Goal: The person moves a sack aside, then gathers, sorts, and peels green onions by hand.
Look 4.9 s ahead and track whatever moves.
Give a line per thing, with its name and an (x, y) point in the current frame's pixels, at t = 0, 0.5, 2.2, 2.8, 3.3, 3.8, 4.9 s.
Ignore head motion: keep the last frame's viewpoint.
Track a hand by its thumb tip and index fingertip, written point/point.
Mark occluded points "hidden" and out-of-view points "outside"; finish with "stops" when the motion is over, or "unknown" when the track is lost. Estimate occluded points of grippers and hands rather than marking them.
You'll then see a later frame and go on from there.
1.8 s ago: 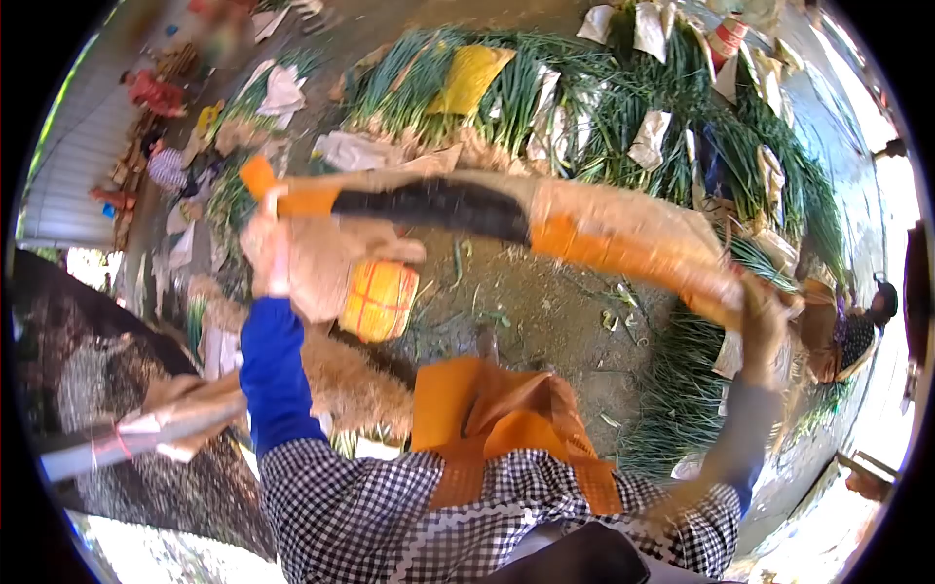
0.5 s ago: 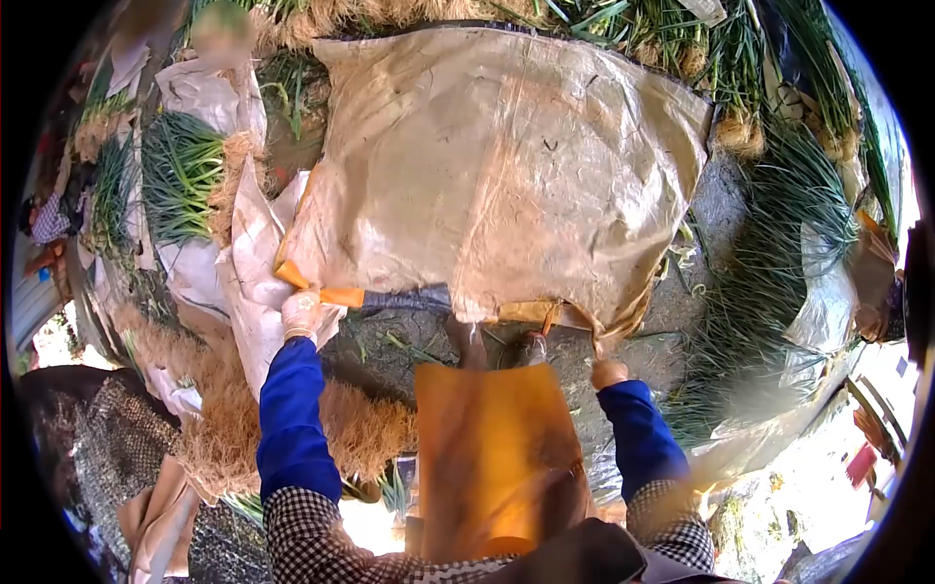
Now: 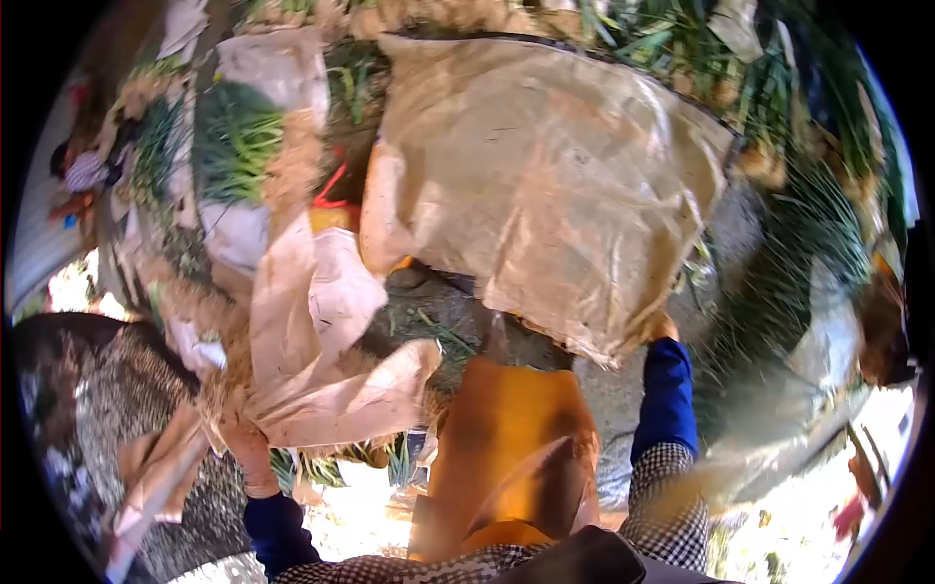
large beige woven sack sheet: (548, 190) (542, 127) stops
small pinkish-white sack: (318, 350) (401, 367) (225, 279) (217, 279) (217, 279) hidden hidden
yellow bundle tied with red string: (335, 219) (335, 219) (335, 219) (339, 303) hidden hidden hidden
left hand: (245, 404)/(241, 386) (300, 455)/(325, 436) (158, 323)/(167, 336) (273, 222)/(278, 211) (286, 193)/(290, 190) (352, 137)/(360, 136) (277, 35)/(286, 30)
right hand: (648, 318)/(649, 320) (454, 343)/(450, 262) (182, 24)/(202, 29) (324, 13)/(335, 21) (437, 151)/(442, 157) (421, 157)/(427, 163) (602, 76)/(619, 79)

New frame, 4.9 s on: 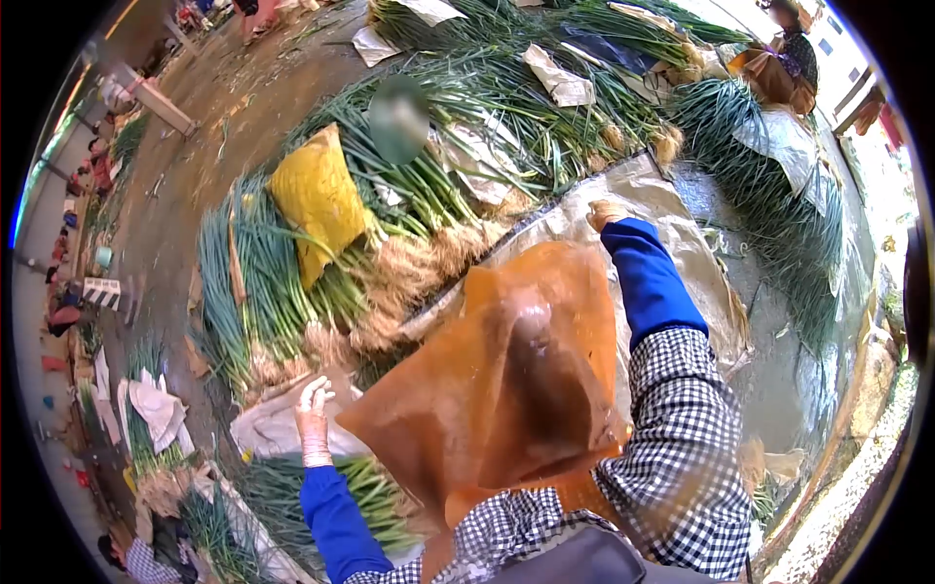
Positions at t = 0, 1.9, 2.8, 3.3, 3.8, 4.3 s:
large armful of green onions: (562, 109) (557, 132) (556, 141) (539, 135) (432, 144) (387, 205)
crumpled beige sack scrap: (560, 77) (560, 77) (543, 86) (531, 83) (426, 76) (270, 200)
left hand: (322, 392)/(324, 381) (514, 169)/(500, 168) (520, 161)/(519, 172) (530, 148)/(536, 152) (434, 161)/(432, 162) (326, 275)/(335, 276)
right hand: (587, 216)/(591, 206) (642, 105)/(651, 105) (617, 127)/(627, 129) (570, 142)/(563, 149) (438, 165)/(435, 167) (452, 188)/(450, 187)

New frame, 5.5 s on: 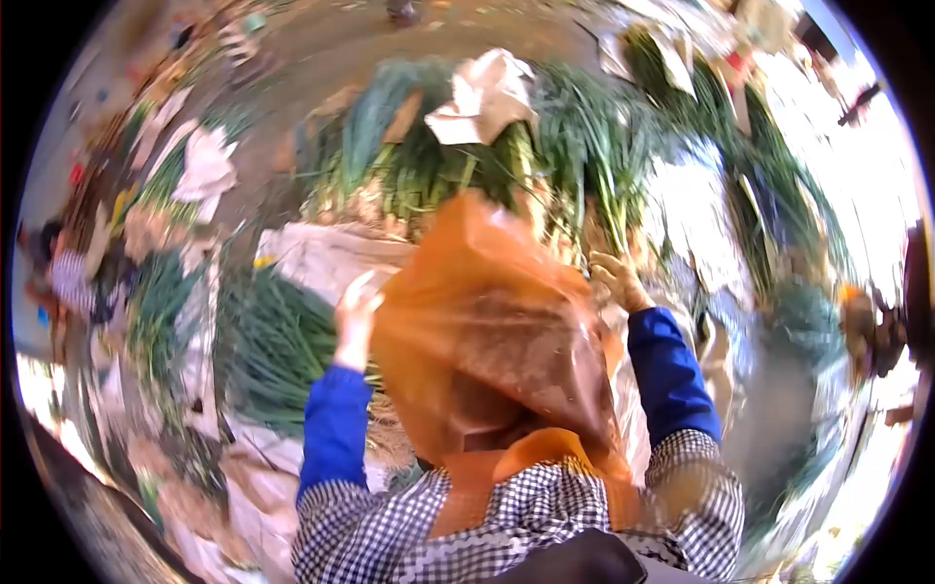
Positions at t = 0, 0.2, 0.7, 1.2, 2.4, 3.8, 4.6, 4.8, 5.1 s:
small handful of green onions: hidden hidden hidden (603, 232) (600, 255) (608, 263) (611, 261) (590, 222) (615, 260)
left hand: (382, 303)/(378, 282) (388, 409)/(396, 408) (365, 332)/(368, 330) (612, 283)/(606, 280) (593, 289)/(599, 290) (601, 289)/(608, 294) (604, 296)/(606, 300) (587, 259)/(587, 263) (610, 298)/(602, 293)
right hand: (610, 271)/(603, 262) (625, 414)/(626, 417) (639, 267)/(643, 263) (613, 241)/(609, 246) (627, 278)/(621, 275) (640, 292)/(640, 291) (619, 311)/(625, 322) (647, 422)/(648, 419) (648, 320)/(646, 323)

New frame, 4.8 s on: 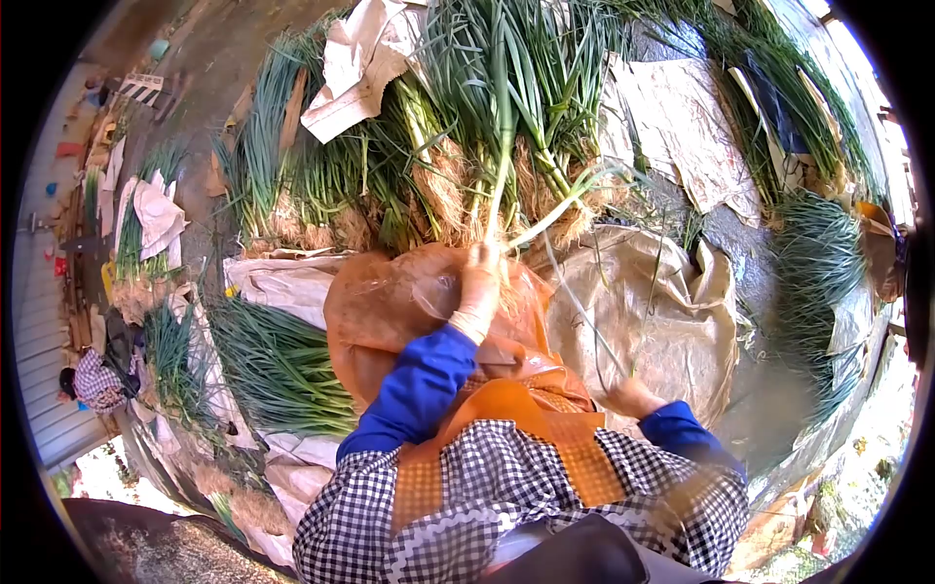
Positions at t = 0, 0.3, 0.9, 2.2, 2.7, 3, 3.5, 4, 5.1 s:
small handful of green onions: (500, 197) (546, 233) (551, 240) (377, 121) (482, 243) (475, 236) (499, 241) (493, 229) (495, 241)
left hand: (501, 248)/(504, 251) (543, 285)/(534, 277) (550, 297)/(552, 287) (362, 198)/(384, 157) (540, 270)/(540, 265) (537, 283)/(538, 272) (527, 270)/(524, 268) (515, 275)/(525, 276) (527, 281)/(528, 274)
right hand: (615, 399)/(618, 393) (598, 301)/(600, 300) (601, 256)/(594, 273) (568, 200)/(576, 194) (547, 242)/(535, 232) (530, 209)/(549, 209) (641, 299)/(644, 284) (515, 198)/(501, 213) (510, 192)/(496, 195)

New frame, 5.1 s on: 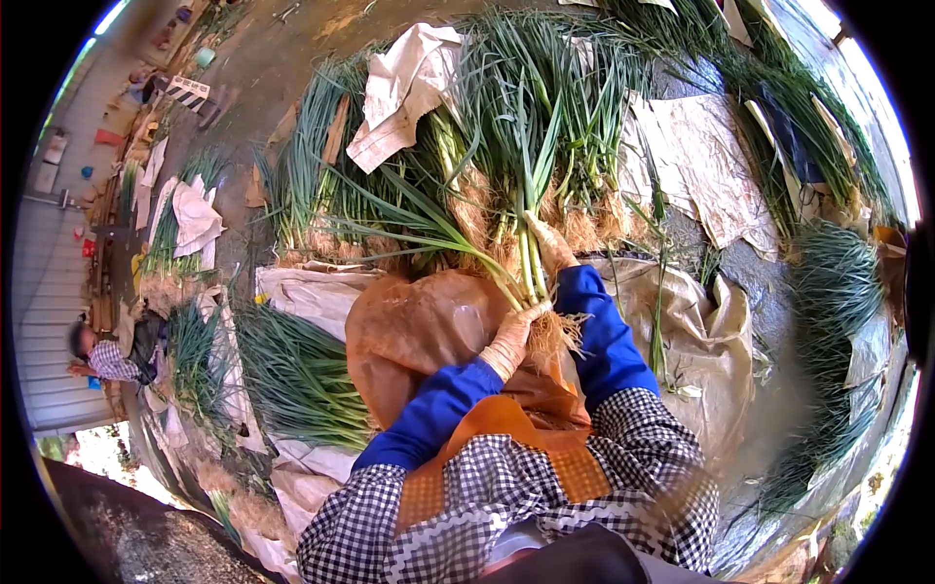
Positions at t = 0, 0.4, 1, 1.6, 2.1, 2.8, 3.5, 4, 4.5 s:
small handful of green onions: (514, 266) (481, 221) (453, 220) (468, 258) (472, 269) (474, 269) (463, 269) (467, 272) (458, 269)
left hand: (542, 304)/(543, 298) (498, 262)/(508, 261) (466, 271)/(480, 247) (524, 295)/(517, 286) (525, 301)/(521, 293) (523, 289)/(531, 287) (518, 294)/(522, 288) (516, 296)/(528, 292) (499, 289)/(513, 282)
right hand: (530, 221)/(517, 223) (528, 216)/(514, 232) (499, 223)/(514, 224) (544, 255)/(542, 255) (549, 276)/(546, 282) (537, 266)/(542, 270) (515, 226)/(521, 237) (527, 199)/(532, 208) (590, 317)/(592, 305)

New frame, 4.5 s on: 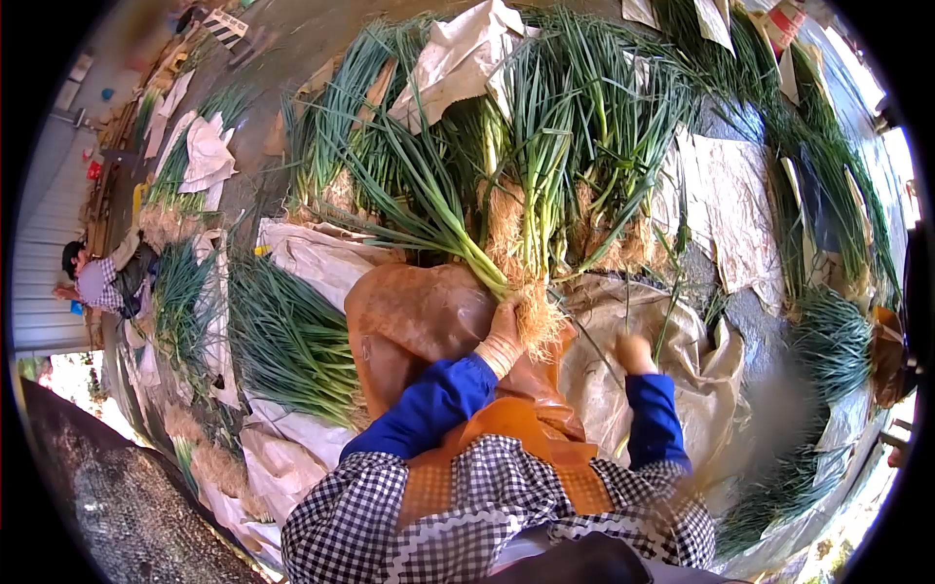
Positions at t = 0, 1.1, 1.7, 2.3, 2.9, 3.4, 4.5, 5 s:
small handful of green onions: (485, 263) (484, 265) (485, 261) (489, 263) (486, 265) (493, 264) (506, 265) (512, 267)
left hand: (522, 292)/(538, 287) (535, 296)/(536, 291) (530, 293)/(535, 288) (538, 298)/(539, 294) (530, 291)/(533, 286) (524, 297)/(535, 292) (540, 300)/(540, 297) (537, 304)/(539, 297)
right hand: (600, 335)/(603, 324) (551, 221)/(565, 225) (541, 227)/(538, 235) (566, 214)/(560, 228) (582, 350)/(585, 352) (550, 232)/(540, 232) (537, 227)/(533, 223) (618, 303)/(617, 303)

